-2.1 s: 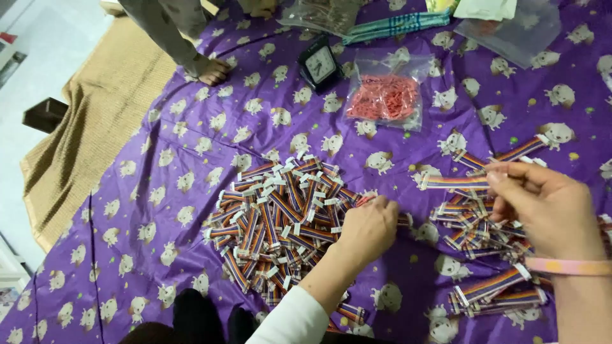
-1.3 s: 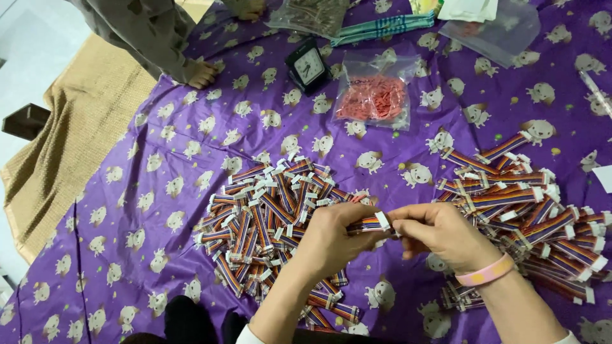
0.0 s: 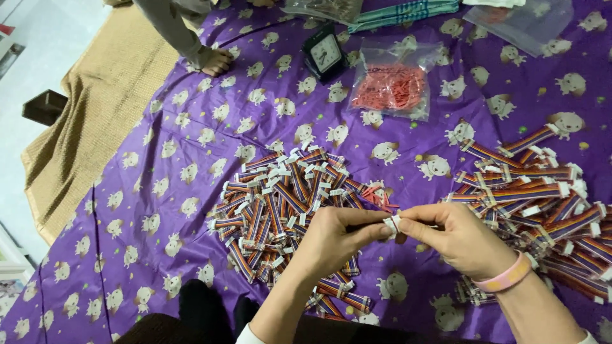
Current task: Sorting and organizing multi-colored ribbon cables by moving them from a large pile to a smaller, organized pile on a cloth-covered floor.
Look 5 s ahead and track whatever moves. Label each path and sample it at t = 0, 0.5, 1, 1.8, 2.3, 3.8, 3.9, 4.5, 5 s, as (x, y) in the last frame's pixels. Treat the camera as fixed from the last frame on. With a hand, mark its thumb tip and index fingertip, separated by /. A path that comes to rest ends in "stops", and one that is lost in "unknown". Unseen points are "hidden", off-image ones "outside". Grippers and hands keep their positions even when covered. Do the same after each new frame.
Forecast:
striped ribbon cable with white connector: (371, 227) (372, 226) (532, 198) hidden hidden hidden hidden hidden hidden
striped ribbon cable with white connector: (363, 228) (365, 227) (529, 201) hidden hidden hidden hidden hidden hidden
striped ribbon cable with white connector: hidden hidden (304, 192) (461, 175) (436, 198) (408, 260) (407, 260) (374, 241) (368, 242)
striped ribbon cable with white connector: hidden hidden hidden (313, 197) hidden (368, 234) (368, 234) (367, 235) (360, 236)
left hand: (388, 232)/(391, 218) (393, 234)/(387, 225) (317, 195)/(309, 197) (316, 205)/(314, 206) (351, 230)/(338, 218) (388, 239)/(391, 215) (388, 239)/(388, 213) (379, 243)/(383, 217) (386, 248)/(385, 222)
right hand: (402, 226)/(391, 233) (402, 228)/(389, 228) (564, 176)/(564, 177) (474, 176)/(470, 172) (443, 192)/(436, 191) (405, 216)/(399, 225) (405, 217)/(398, 224) (400, 232)/(391, 233) (396, 232)/(386, 239)

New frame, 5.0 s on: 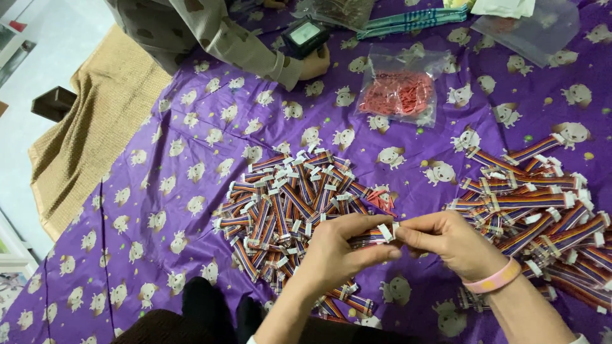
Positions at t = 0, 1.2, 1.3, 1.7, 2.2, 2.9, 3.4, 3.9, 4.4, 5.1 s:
striped ribbon cable with white connector: (375, 241) (519, 206) (506, 200) stops
striped ribbon cable with white connector: (367, 235) (519, 209) (504, 202) stops
striped ribbon cable with white connector: hidden (369, 250) (371, 255) (403, 243) (411, 234) (387, 246) (413, 254) (401, 238) (404, 245) (406, 243)
striped ribbon cable with white connector: hidden hidden hidden (377, 194) (374, 200) (369, 213) (356, 187) (374, 185) (370, 183) (396, 186)
left hand: (390, 249)/(389, 223) (365, 253)/(366, 245) (375, 260)/(372, 255) (381, 204)/(377, 195) (390, 202)/(382, 193) (383, 222)/(388, 222) (364, 194)/(361, 188) (379, 199)/(367, 188) (380, 196)/(374, 184) (388, 189)/(386, 183)
right hand: (399, 234)/(389, 240) (548, 183)/(551, 177) (486, 204)/(480, 194) (420, 230)/(412, 230) (429, 215)/(420, 220) (414, 217)/(399, 224) (422, 230)/(415, 240) (425, 233)/(418, 235) (428, 234)/(419, 235) (421, 224)/(415, 229)

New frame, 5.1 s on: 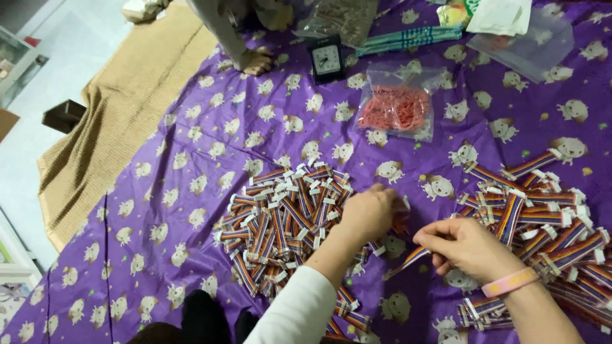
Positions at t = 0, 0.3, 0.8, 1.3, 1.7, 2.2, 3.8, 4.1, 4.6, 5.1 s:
striped ribbon cable with white connector: (407, 262) (409, 259) (392, 271) (394, 258) (378, 257) (373, 260) (518, 224) hidden hidden hidden
striped ribbon cable with white connector: (398, 204) (383, 204) (373, 231) (371, 240) (371, 253) (367, 256) (517, 227) hidden hidden hidden
striped ribbon cable with white connector: hidden hidden hidden hidden hidden hidden hidden (320, 191) (431, 172) (429, 189)
left hand: (390, 208)/(387, 202) (389, 214)/(382, 212) (389, 246)/(393, 233) (394, 250)/(390, 235) (381, 266)/(389, 237) (377, 268)/(385, 237) (283, 211)/(295, 208) (350, 202)/(348, 197) (382, 212)/(379, 212) (386, 207)/(383, 201)
right hand: (421, 244)/(416, 249) (420, 236)/(414, 240) (409, 229)/(399, 240) (406, 237)/(398, 243) (403, 248)/(395, 230) (396, 249)/(387, 257) (550, 190)/(549, 183) (423, 225)/(414, 208) (455, 208)/(456, 194) (449, 206)/(449, 190)

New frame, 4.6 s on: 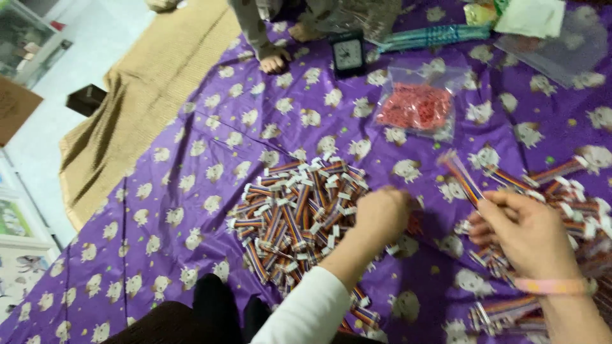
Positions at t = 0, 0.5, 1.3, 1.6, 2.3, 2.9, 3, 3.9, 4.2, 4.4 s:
striped ribbon cable with white connector: (463, 178) (459, 196) (428, 248) (411, 240) (395, 249) (392, 255) (397, 248) hidden hidden hidden
striped ribbon cable with white connector: (413, 203) (405, 203) (422, 244) (407, 236) (391, 252) (387, 255) (391, 249) hidden hidden hidden
striped ribbon cable with white connector: hidden hidden hidden hidden hidden hidden hidden (399, 236) (435, 236) (452, 252)
striped ribbon cable with white connector: hidden hidden hidden hidden hidden hidden hidden (370, 232) (383, 202) (401, 215)
left hand: (405, 216)/(402, 215) (413, 211)/(408, 205) (413, 261)/(431, 234) (413, 253)/(424, 227) (408, 264)/(413, 244) (416, 269)/(412, 259) (420, 256)/(417, 246) (398, 251)/(402, 234) (394, 213)/(394, 202) (387, 212)/(388, 210)
right hand: (487, 217)/(489, 202) (481, 215)/(482, 198) (452, 251)/(444, 215) (442, 245)/(428, 244) (428, 253)/(416, 260) (427, 262)/(413, 266) (435, 252)/(421, 253) (443, 236)/(422, 229) (483, 221)/(473, 224) (487, 230)/(488, 226)

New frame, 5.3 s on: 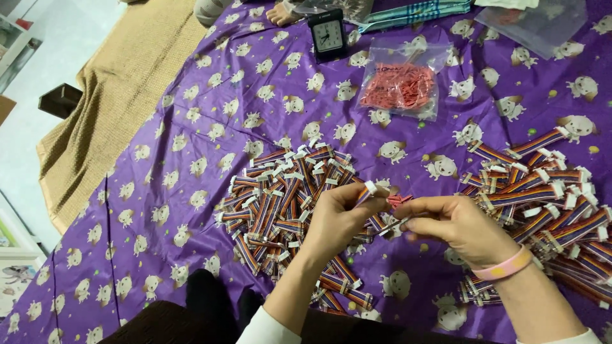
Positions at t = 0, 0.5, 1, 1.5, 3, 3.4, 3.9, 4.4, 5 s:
striped ribbon cable with white connector: (390, 227) (388, 230) (380, 228) (379, 231) (519, 174) hidden hidden hidden hidden
striped ribbon cable with white connector: (360, 197) (383, 223) (374, 223) (375, 228) (518, 177) hidden hidden hidden hidden
striped ribbon cable with white connector: hidden hidden hidden hidden (279, 194) (382, 230) (397, 230) (388, 232) (386, 230)
striped ribbon cable with white connector: hidden hidden hidden hidden hidden hidden (375, 186) (370, 201) (377, 223)
left hand: (386, 203)/(389, 196) (396, 230)/(401, 197) (388, 234)/(394, 209) (395, 233)/(398, 206) (297, 188)/(281, 201) (379, 228)/(386, 220) (363, 186)/(357, 194) (388, 222)/(383, 213) (393, 234)/(393, 217)
right hand: (412, 228)/(394, 212) (415, 210)/(401, 209) (405, 223)/(412, 189) (410, 219)/(398, 220) (563, 167)/(573, 153) (412, 215)/(403, 212) (417, 222)/(410, 220) (398, 217)/(395, 208) (398, 221)/(394, 217)

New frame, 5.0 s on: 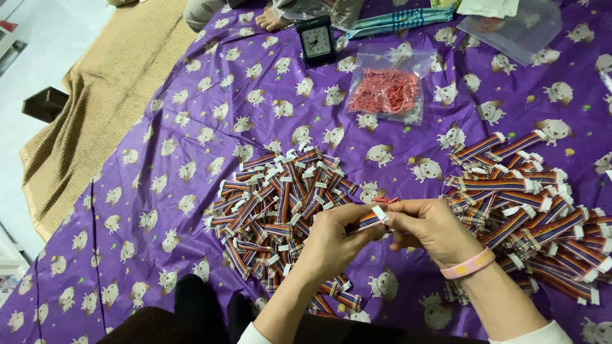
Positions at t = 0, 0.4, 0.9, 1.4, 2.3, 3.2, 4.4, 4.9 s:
striped ribbon cable with white connector: (373, 227) (363, 233) (367, 237) (358, 226) (465, 201) hidden hidden hidden
striped ribbon cable with white connector: (364, 221) (359, 229) (363, 234) (355, 229) (463, 203) hidden hidden hidden
striped ribbon cable with white connector: hidden hidden hidden hidden (322, 205) (422, 191) (417, 229) (386, 239)
striped ribbon cable with white connector: hidden hidden hidden hidden hidden (284, 201) (402, 194) (378, 194)
left hand: (379, 231)/(379, 214) (369, 238)/(379, 211) (369, 242)/(379, 209) (370, 234)/(373, 216) (317, 207)/(312, 204) (316, 212)/(317, 200) (385, 200)/(385, 195) (391, 204)/(395, 194)
right hand: (385, 219)/(381, 215) (389, 223)/(386, 209) (385, 224)/(382, 234) (387, 224)/(380, 229) (527, 174)/(525, 182) (423, 202)/(416, 173) (441, 209)/(429, 211) (406, 204)/(402, 217)

